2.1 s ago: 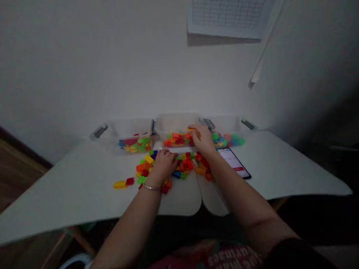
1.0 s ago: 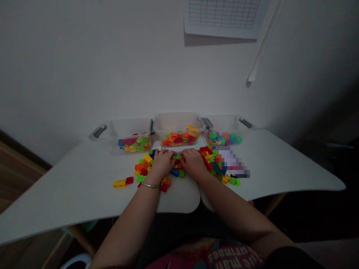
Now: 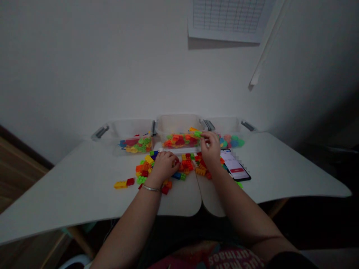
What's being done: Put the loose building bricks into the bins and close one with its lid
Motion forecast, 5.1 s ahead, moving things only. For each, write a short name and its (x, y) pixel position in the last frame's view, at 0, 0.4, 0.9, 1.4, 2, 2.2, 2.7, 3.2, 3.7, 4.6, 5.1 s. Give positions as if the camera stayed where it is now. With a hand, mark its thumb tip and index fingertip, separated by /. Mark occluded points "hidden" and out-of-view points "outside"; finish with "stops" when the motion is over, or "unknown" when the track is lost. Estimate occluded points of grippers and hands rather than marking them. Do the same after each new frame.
light green brick: (197, 134) (193, 129) hidden hidden hidden hidden hidden hidden hidden hidden hidden
small red brick: hidden hidden hidden hidden (177, 159) (179, 157) (181, 157) (194, 140) (199, 129) hidden hidden
small yellow brick: hidden hidden hidden hidden hidden hidden hidden (174, 163) (174, 158) (174, 154) (177, 156)
left hand: (178, 163)/(177, 161) (178, 162)/(177, 161) (178, 162)/(176, 162) (177, 161)/(175, 162) (178, 161)/(177, 159) (179, 159)/(178, 156) (176, 162)/(178, 157) (178, 165)/(177, 162) (175, 160)/(175, 156) (175, 157)/(175, 148) (177, 159)/(178, 148)
right hand: (204, 139)/(200, 136) (198, 130)/(194, 129) (192, 138)/(192, 130) (183, 159)/(180, 153) (182, 162)/(179, 159) (183, 160)/(181, 154) (183, 160)/(181, 156) (196, 143)/(195, 138) (202, 129)/(199, 128) (193, 145)/(192, 133) (182, 158)/(182, 152)

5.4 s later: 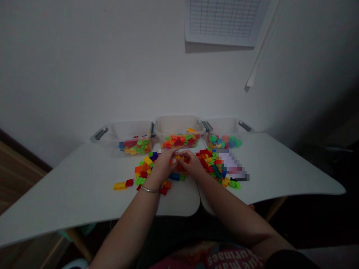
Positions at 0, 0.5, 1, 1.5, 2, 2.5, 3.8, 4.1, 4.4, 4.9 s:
small yellow brick: (178, 158) (180, 156) (182, 154) (196, 132) hidden hidden hidden hidden hidden hidden
small white brick: hidden hidden hidden hidden hidden hidden (177, 159) (178, 159) (183, 152) (195, 126)
left hand: (177, 161)/(178, 150) (172, 158)/(172, 151) (164, 158)/(160, 150) (163, 156)/(160, 149) (163, 156)/(164, 151) (162, 156)/(162, 151) (177, 160)/(178, 152) (173, 156)/(174, 151) (164, 156)/(164, 154) (164, 158)/(163, 159)
right hand: (178, 159)/(178, 156) (181, 157)/(180, 154) (183, 155)/(182, 152) (198, 133)/(194, 130) (193, 132)/(191, 131) (190, 139)/(191, 129) (179, 163)/(175, 158) (178, 162)/(175, 156) (183, 154)/(182, 149) (194, 127)/(192, 125)

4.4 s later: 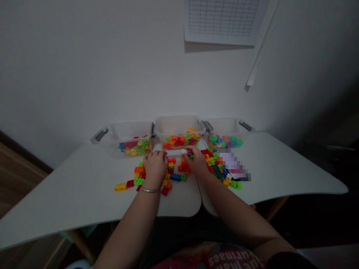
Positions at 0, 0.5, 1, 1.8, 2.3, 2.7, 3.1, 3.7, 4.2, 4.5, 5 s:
small white brick: (185, 152) (196, 126) hidden hidden hidden hidden hidden hidden hidden hidden hidden
long orange brick: hidden hidden hidden (174, 163) (176, 161) (181, 160) (180, 159) (178, 157) (179, 156) (178, 155) (178, 150)
left hand: (165, 156)/(165, 155) (165, 158)/(164, 159) (166, 159)/(166, 160) (170, 159)/(169, 161) (173, 159)/(173, 160) (176, 158)/(178, 159) (175, 156)/(178, 158) (164, 157)/(161, 152) (172, 155)/(173, 154) (171, 154)/(172, 153) (167, 151)/(167, 151)
right hand: (184, 154)/(183, 149) (195, 127)/(193, 124) (191, 131)/(191, 135) (183, 160)/(180, 155) (180, 163)/(177, 158) (181, 162)/(179, 157) (182, 161)/(180, 157) (184, 158)/(181, 155) (185, 157)/(180, 155) (186, 157)/(181, 156) (186, 154)/(182, 153)

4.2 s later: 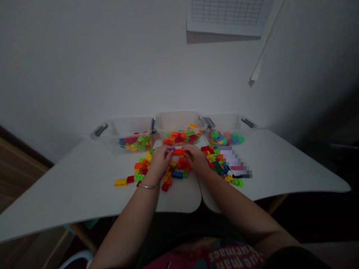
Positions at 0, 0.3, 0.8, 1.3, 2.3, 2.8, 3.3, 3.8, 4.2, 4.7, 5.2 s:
long orange brick: (179, 152) (178, 151) (178, 147) (193, 126) (185, 128) stops
small purple brick: (171, 152) (170, 151) (168, 148) (166, 148) (167, 149) (169, 149) (173, 146) (171, 127) hidden hidden hidden
left hand: (172, 152)/(173, 150) (171, 150)/(172, 150) (167, 147)/(167, 147) (168, 149)/(164, 143) (171, 150)/(169, 146) (173, 150)/(172, 147) (176, 149)/(174, 141) (172, 129)/(172, 125) (175, 129)/(172, 131) (187, 146)/(189, 144) (191, 162)/(191, 161)
right hand: (185, 153)/(180, 152) (186, 153)/(181, 152) (186, 151)/(182, 149) (200, 128)/(196, 124) (188, 152)/(186, 144) (184, 164)/(184, 155) (193, 161)/(189, 153) (196, 159)/(193, 152) (197, 159)/(194, 151) (203, 153)/(199, 148) (203, 153)/(199, 148)

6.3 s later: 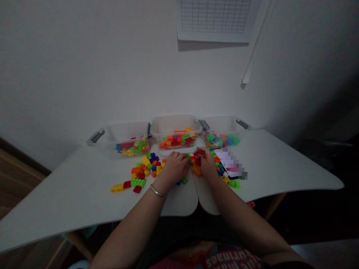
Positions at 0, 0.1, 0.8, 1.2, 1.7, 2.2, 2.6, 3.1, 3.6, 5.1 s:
small green brick: (188, 158) (188, 158) (188, 157) (187, 157) (186, 157) (144, 130) hidden hidden hidden hidden
left hand: (188, 166)/(189, 163) (190, 167)/(192, 161) (185, 165)/(186, 165) (185, 165)/(186, 164) (185, 165)/(185, 163) (143, 131)/(143, 127) (130, 129)/(132, 128) (143, 134)/(142, 132) (178, 163)/(179, 157) (176, 166)/(178, 161)
right hand: (202, 157)/(197, 149) (202, 158)/(195, 152) (198, 159)/(191, 155) (197, 158)/(190, 155) (194, 158)/(190, 157) (191, 159)/(189, 158) (191, 160)/(188, 157) (191, 160)/(188, 157) (199, 153)/(194, 149) (211, 152)/(212, 152)

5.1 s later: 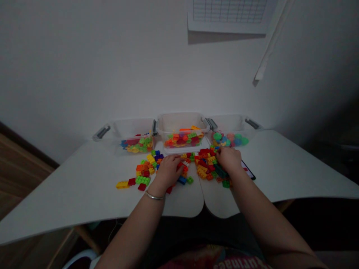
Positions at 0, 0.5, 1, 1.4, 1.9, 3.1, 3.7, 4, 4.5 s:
small yellow-orange brick: hidden hidden hidden hidden hidden hidden (185, 160) (178, 163) (172, 161)
left hand: (182, 166)/(184, 160) (182, 166)/(185, 160) (183, 166)/(185, 160) (182, 166)/(185, 160) (183, 166)/(185, 161) (183, 166)/(185, 161) (183, 163)/(187, 159) (181, 161)/(182, 159) (176, 159)/(176, 154)
right hand: (219, 152)/(220, 152) (216, 152)/(220, 154) (221, 151)/(218, 150) (220, 149)/(217, 150) (220, 149)/(219, 149) (217, 150)/(218, 151) (189, 165)/(186, 161) (191, 164)/(190, 161) (191, 168)/(189, 164)

